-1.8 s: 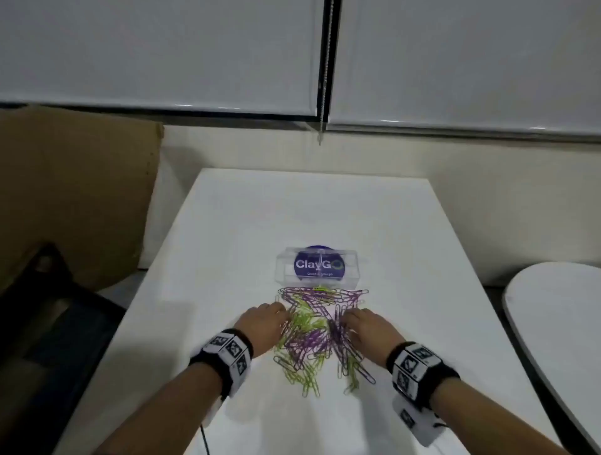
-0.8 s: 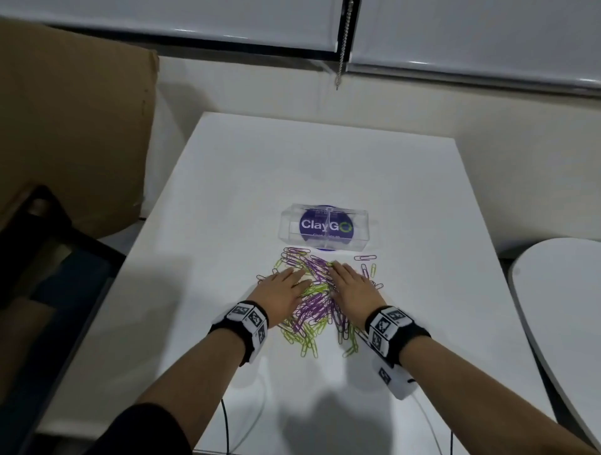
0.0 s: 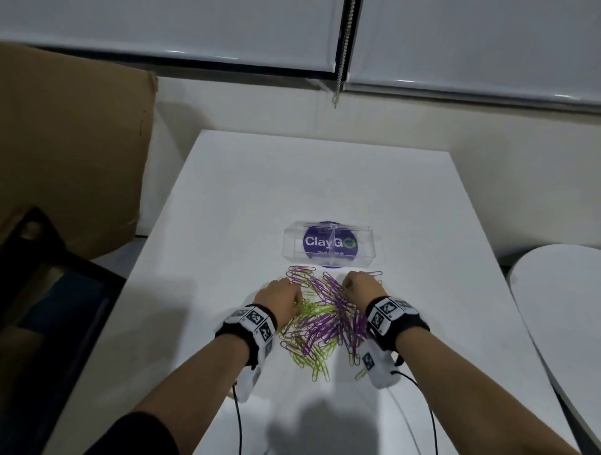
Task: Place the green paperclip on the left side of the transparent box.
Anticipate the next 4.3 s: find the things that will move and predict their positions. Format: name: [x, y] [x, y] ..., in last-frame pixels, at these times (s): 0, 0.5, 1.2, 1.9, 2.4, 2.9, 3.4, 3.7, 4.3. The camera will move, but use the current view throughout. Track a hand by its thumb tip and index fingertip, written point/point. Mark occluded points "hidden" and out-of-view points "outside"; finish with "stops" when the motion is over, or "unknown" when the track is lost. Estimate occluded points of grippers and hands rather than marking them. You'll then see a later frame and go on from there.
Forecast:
left hand: [302, 304]/[300, 297] [287, 286]/[295, 283] [285, 289]/[292, 292] [294, 291]/[292, 292] [305, 303]/[300, 296] [298, 288]/[302, 291] [289, 282]/[283, 299] [293, 301]/[292, 291] [289, 281]/[284, 284]
right hand: [348, 285]/[346, 284] [355, 286]/[352, 286] [355, 298]/[348, 301] [319, 288]/[321, 294] [309, 310]/[309, 292] [324, 292]/[322, 295] [333, 285]/[350, 297] [330, 300]/[331, 292] [340, 286]/[342, 294]

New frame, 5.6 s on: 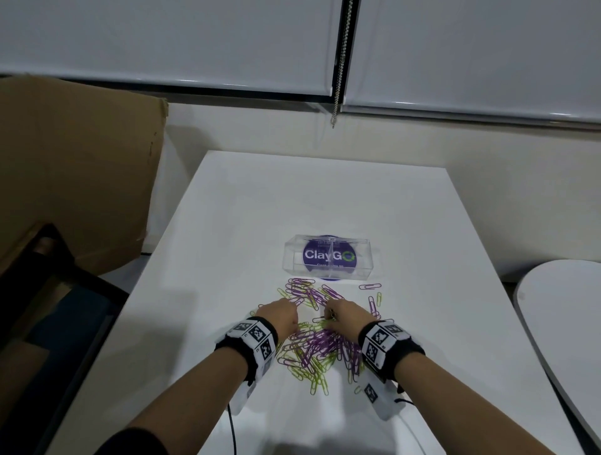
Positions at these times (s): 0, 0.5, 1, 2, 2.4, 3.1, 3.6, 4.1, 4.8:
bunch of green paperclips: [330, 312] [341, 304] [383, 300] [318, 299] [319, 278] [319, 243] [307, 258] stops
green paperclip: hidden hidden hidden [242, 331] [255, 323] hidden hidden hidden hidden
left hand: [299, 324]/[290, 321] [291, 306]/[297, 308] [288, 292]/[278, 302] [249, 310]/[248, 307] [254, 322]/[252, 315] [261, 278]/[261, 278] [306, 238]/[305, 239] [264, 260]/[271, 256] [267, 290]/[273, 290]
right hand: [324, 323]/[327, 316] [330, 305]/[332, 307] [380, 291]/[383, 296] [323, 301]/[316, 304] [290, 314]/[296, 307] [315, 245]/[318, 248] [330, 246]/[328, 252] [330, 289]/[329, 277] [339, 316]/[342, 315]

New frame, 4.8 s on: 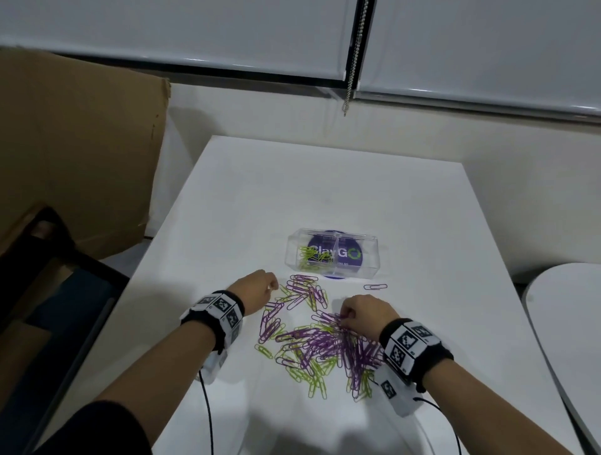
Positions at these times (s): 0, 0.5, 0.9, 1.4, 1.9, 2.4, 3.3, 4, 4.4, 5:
left hand: [267, 286]/[274, 286] [298, 287]/[300, 271] [297, 282]/[295, 277] [288, 277]/[287, 278] [278, 284]/[283, 280] [281, 286]/[277, 286] [283, 292]/[282, 286] [283, 297]/[275, 296] [278, 284]/[279, 284] [281, 295]/[276, 290]
right hand: [341, 318]/[344, 315] [318, 254]/[321, 256] [321, 263]/[322, 261] [326, 256]/[323, 260] [333, 292]/[339, 296] [324, 293]/[327, 292] [318, 297]/[326, 297] [307, 289]/[312, 285] [317, 288]/[319, 291] [328, 291]/[337, 296]

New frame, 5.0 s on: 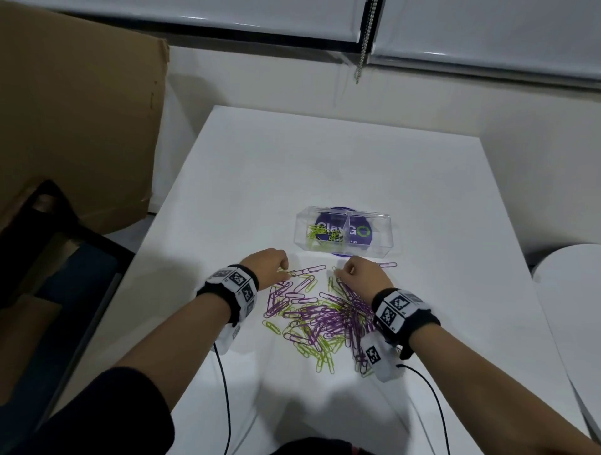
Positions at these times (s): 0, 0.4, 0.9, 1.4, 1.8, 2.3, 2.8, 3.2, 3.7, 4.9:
left hand: [288, 272]/[283, 267] [288, 272]/[280, 275] [269, 254]/[273, 263] [282, 266]/[275, 265] [283, 269]/[275, 273] [302, 271]/[294, 276] [286, 269]/[282, 271] [300, 281]/[304, 267] [296, 274]/[289, 270] [337, 302]/[335, 291]
right hand: [336, 269]/[346, 274] [335, 271]/[336, 275] [345, 271]/[347, 281] [329, 283]/[332, 285] [339, 272]/[343, 277] [327, 274]/[329, 280] [337, 287]/[340, 283] [345, 276]/[347, 281] [331, 234]/[330, 237] [371, 306]/[372, 294]

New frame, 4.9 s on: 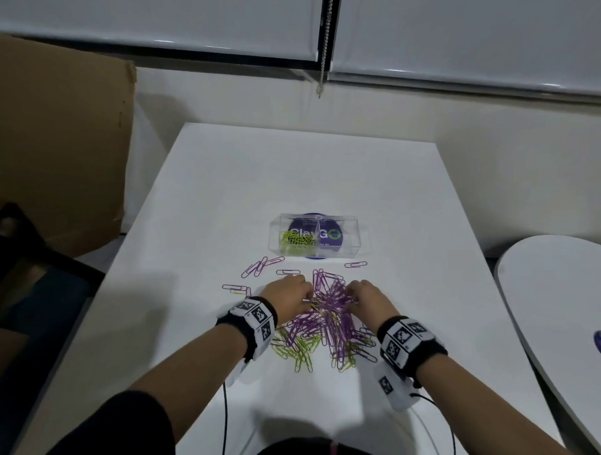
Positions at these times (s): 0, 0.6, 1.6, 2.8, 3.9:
left hand: [312, 303]/[310, 292] [249, 285]/[257, 286] [239, 281]/[239, 280] [244, 290]/[243, 282] [238, 294]/[254, 278]
right hand: [345, 304]/[346, 293] [343, 285]/[339, 276] [351, 276]/[349, 266] [356, 278]/[350, 286] [327, 282]/[330, 278]

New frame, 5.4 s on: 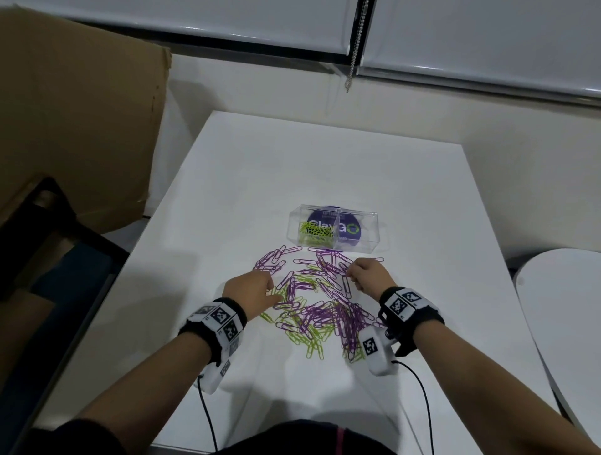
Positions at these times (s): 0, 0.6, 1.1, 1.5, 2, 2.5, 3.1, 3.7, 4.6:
left hand: [282, 291]/[271, 284] [283, 286]/[274, 276] [270, 276]/[274, 279] [278, 277]/[269, 288] [282, 299]/[275, 284] [276, 288]/[274, 291] [263, 278]/[265, 279] [270, 320]/[263, 290] [264, 297]/[270, 289]
right hand: [350, 269]/[350, 277] [323, 279]/[327, 280] [339, 268]/[336, 270] [315, 280]/[319, 275] [309, 283]/[313, 275] [310, 281]/[316, 283] [322, 267]/[325, 279] [313, 284]/[305, 293] [307, 275]/[313, 284]

